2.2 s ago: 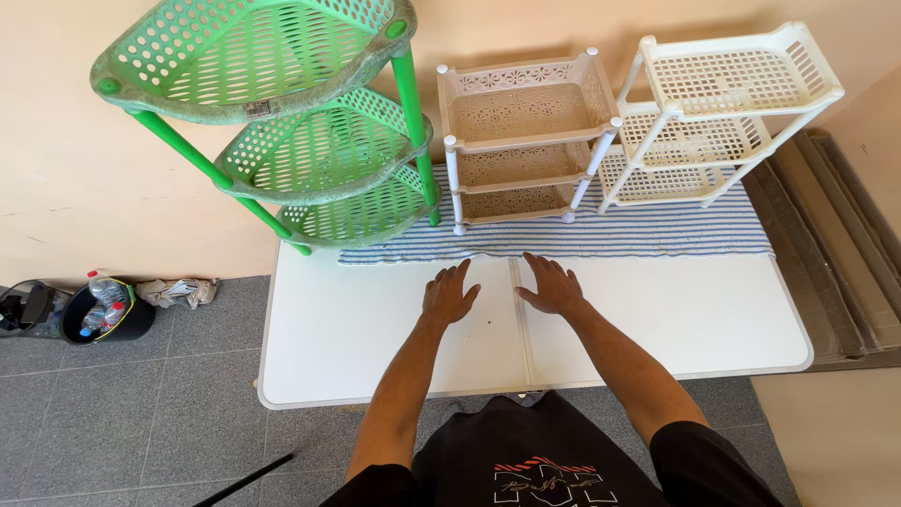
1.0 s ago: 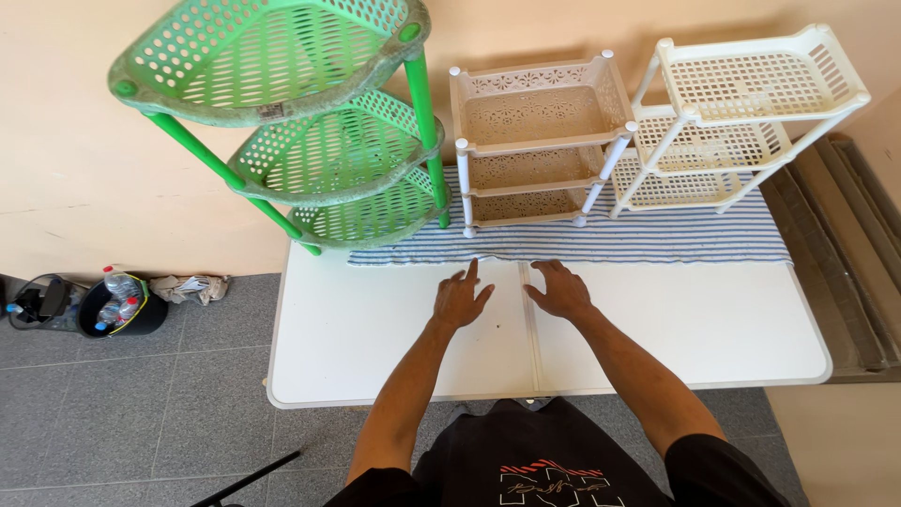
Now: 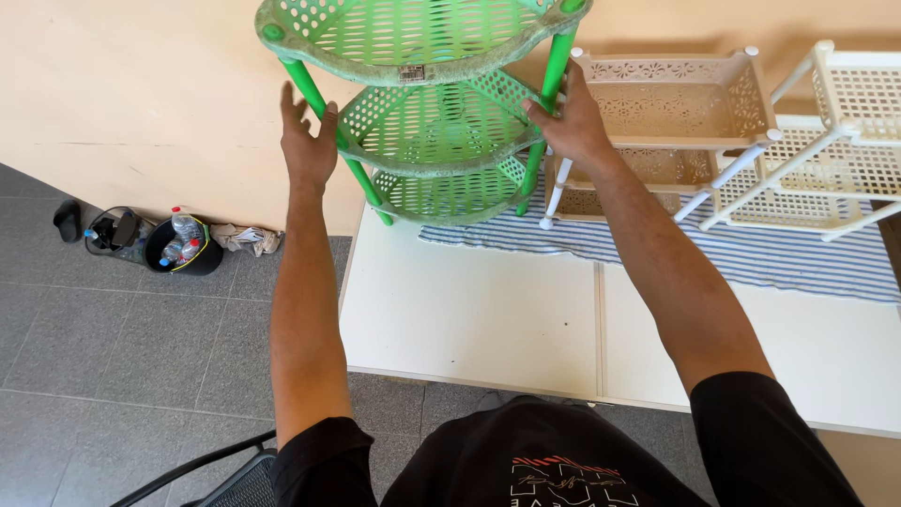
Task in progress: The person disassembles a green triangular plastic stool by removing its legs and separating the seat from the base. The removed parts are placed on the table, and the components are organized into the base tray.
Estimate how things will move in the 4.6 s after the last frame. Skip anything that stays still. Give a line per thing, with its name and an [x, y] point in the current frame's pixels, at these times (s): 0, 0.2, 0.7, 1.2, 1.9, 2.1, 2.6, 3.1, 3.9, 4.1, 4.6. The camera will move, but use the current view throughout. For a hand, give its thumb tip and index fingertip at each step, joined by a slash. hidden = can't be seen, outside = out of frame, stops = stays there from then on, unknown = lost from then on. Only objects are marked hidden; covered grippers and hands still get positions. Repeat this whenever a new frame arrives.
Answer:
green tiered corner rack: [434, 110] [431, 110] [438, 149] [610, 210] [651, 238] [649, 235] [650, 232] [647, 229] [557, 231] [544, 234] [508, 218]
green triangular tray: [448, 196] [448, 196] [445, 261] [557, 341] [585, 356] [588, 359] hidden hidden [671, 358] [657, 356] [617, 321]
short green plastic foot: [386, 218] [386, 218] [363, 277] hidden hidden hidden hidden hidden [659, 451] [661, 449] [635, 436]
short green plastic foot: [522, 207] [522, 207] [527, 268] hidden hidden hidden hidden hidden hidden hidden [658, 278]
left hand: [331, 109]/[287, 90] [329, 108]/[314, 97] [305, 147]/[290, 128] [436, 251]/[441, 230] [493, 291]/[479, 257] [480, 315]/[455, 303] [574, 340]/[575, 341] [545, 328]/[544, 317] [651, 400]/[649, 365] [632, 359]/[625, 345] [585, 331]/[569, 328]
right hand: [529, 108]/[561, 64] [527, 94]/[549, 74] [574, 147]/[592, 115] [755, 283]/[798, 226] [779, 340]/[805, 300] [870, 298]/[817, 265] [796, 211]/[759, 199] [803, 227]/[771, 209] [665, 236]/[656, 225] [652, 224]/[636, 216] [686, 325]/[662, 314]

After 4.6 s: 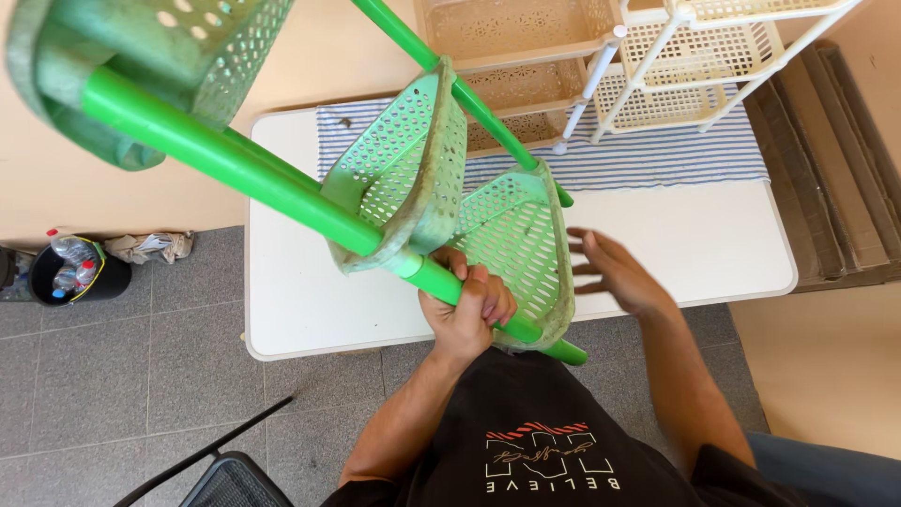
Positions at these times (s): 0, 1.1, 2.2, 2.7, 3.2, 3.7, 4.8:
green tiered corner rack: [366, 169] [392, 154] [359, 166] [342, 167] [336, 166] [312, 189] [305, 200]
green triangular tray: [514, 251] [560, 222] [508, 166] [523, 180] [509, 176] [465, 197] [461, 214]
short green plastic foot: [567, 352] [592, 335] [542, 284] [540, 288] [545, 279] [583, 249] [571, 257]
short green plastic foot: [562, 196] [630, 142] [564, 49] [567, 86] [555, 83] [514, 97] [505, 114]
short green plastic foot: hidden hidden [572, 185] [553, 191] [535, 196] [518, 202] [512, 192]
left hand: [479, 270]/[462, 270] [417, 250]/[361, 221] [316, 240]/[289, 228] [318, 242]/[291, 224] [305, 238]/[276, 219] [278, 265]/[248, 254] [279, 293]/[249, 279]
right hand: [587, 236]/[569, 231] [568, 249]/[593, 207] [541, 303]/[550, 268] [525, 304]/[543, 282] [538, 294]/[543, 276] [577, 268]/[576, 236] [559, 255]/[586, 240]

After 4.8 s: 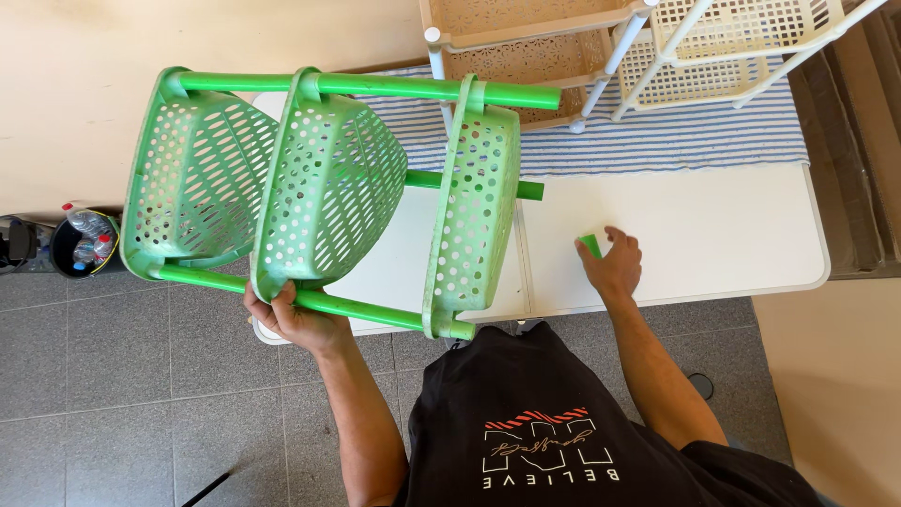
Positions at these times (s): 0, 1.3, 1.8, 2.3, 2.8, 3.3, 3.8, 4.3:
green tiered corner rack: [310, 190] [389, 195] [394, 211] [401, 213] [388, 218] [389, 221] [378, 223] [377, 226]
green triangular tray: [474, 207] [384, 145] [372, 152] [372, 157] [368, 152] [369, 158] [362, 159] [360, 154]
short green plastic foot: [590, 246] [592, 268] stops
short green plastic foot: [525, 97] [650, 154] [607, 196] [609, 200] [616, 193] [642, 213] [764, 191] [638, 228]
short green plastic foot: [531, 190] hidden outside outside outside outside outside hidden
left hand: [285, 290]/[254, 276] [221, 260]/[256, 222] [283, 242]/[311, 219] [319, 290]/[313, 287] [569, 217]/[571, 194] [565, 223]/[572, 209] [552, 217]/[558, 202] [545, 222]/[553, 216]
right hand: [577, 244]/[606, 229] [607, 169]/[631, 129] [570, 208]/[594, 170] [572, 209]/[601, 157] [573, 202]/[600, 151] [600, 188]/[619, 150] [685, 158]/[735, 86] [620, 246]/[636, 215]

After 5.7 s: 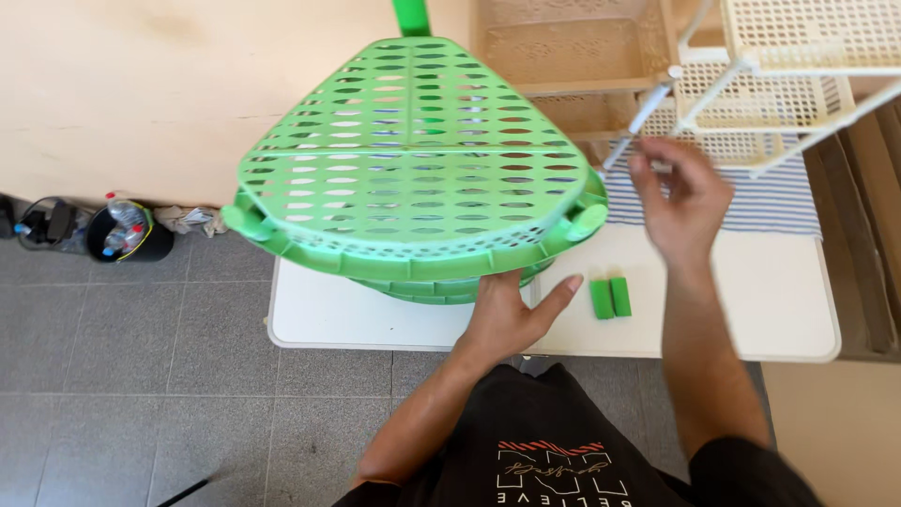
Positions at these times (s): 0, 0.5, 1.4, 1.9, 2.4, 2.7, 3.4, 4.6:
short green plastic foot: [411, 17] [411, 17] outside outside [747, 180] [652, 263] [640, 280] [655, 302]
left hand: [569, 285]/[552, 247] [421, 157]/[418, 144] [411, 27]/outside outside [718, 214]/[714, 176] [645, 275]/[642, 252] [588, 284]/[571, 275] [635, 306]/[627, 289]
right hand: [638, 163]/[647, 145] [426, 4]/outside outside outside [743, 189]/[784, 138] [654, 268]/[664, 235] [640, 285]/[647, 285] [653, 251]/[656, 240]

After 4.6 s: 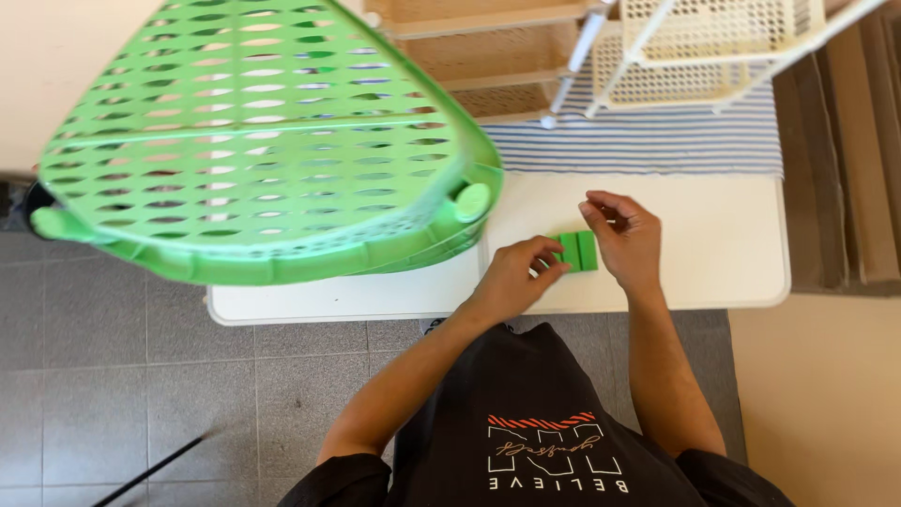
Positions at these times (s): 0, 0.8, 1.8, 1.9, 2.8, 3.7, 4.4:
green triangular tray: [260, 141] [260, 141] [260, 141] [260, 141] [260, 141] [353, 136] [349, 129]
left hand: [566, 269]/[560, 251] [72, 270]/[7, 244] [498, 271]/[478, 231] [524, 253]/[506, 206] [317, 290]/[275, 301] [256, 268]/[227, 253] [272, 275]/[219, 251]
right hand: [586, 207]/[590, 195] [529, 220]/[531, 144] [599, 160]/[557, 161] [569, 150]/[540, 149] [556, 128]/[537, 129] [310, 286]/[290, 272] [307, 272]/[283, 268]

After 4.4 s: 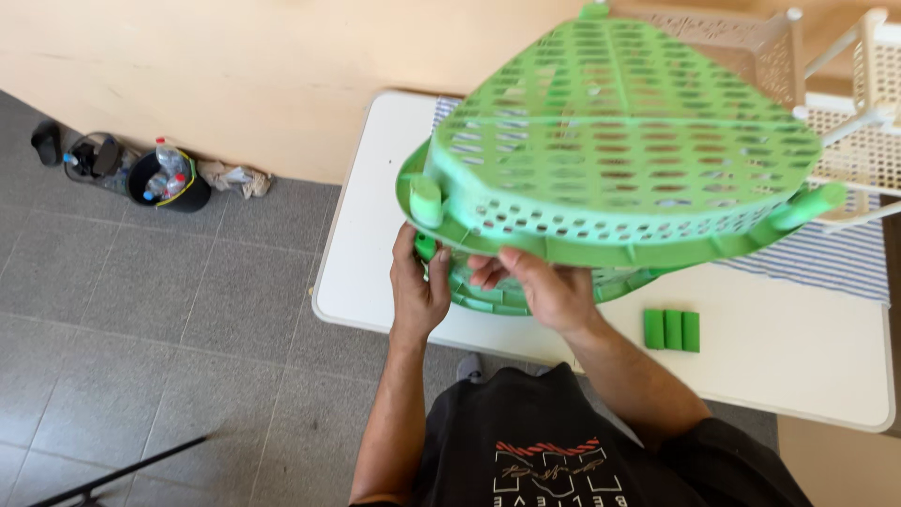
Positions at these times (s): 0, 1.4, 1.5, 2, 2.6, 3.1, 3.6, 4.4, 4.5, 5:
green triangular tray: [619, 141] [638, 182] [638, 182] [629, 180] [639, 156] [720, 92] [844, 159] outside outside [899, 359]
left hand: [442, 248]/[415, 215] [627, 82]/[663, 61] [626, 85]/[661, 66] [613, 86]/[644, 65] [517, 128]/[528, 115] [490, 123]/[495, 107] [694, 295]/[695, 214] [771, 320]/[764, 285] [777, 320]/[766, 289] [784, 331]/[772, 301]
right hand: [512, 245]/[490, 238] [649, 158]/[655, 139] [650, 154]/[656, 135] [667, 122]/[670, 107] [678, 121]/[680, 107] [687, 90]/[688, 79] [763, 278]/[736, 281] outside outside outside

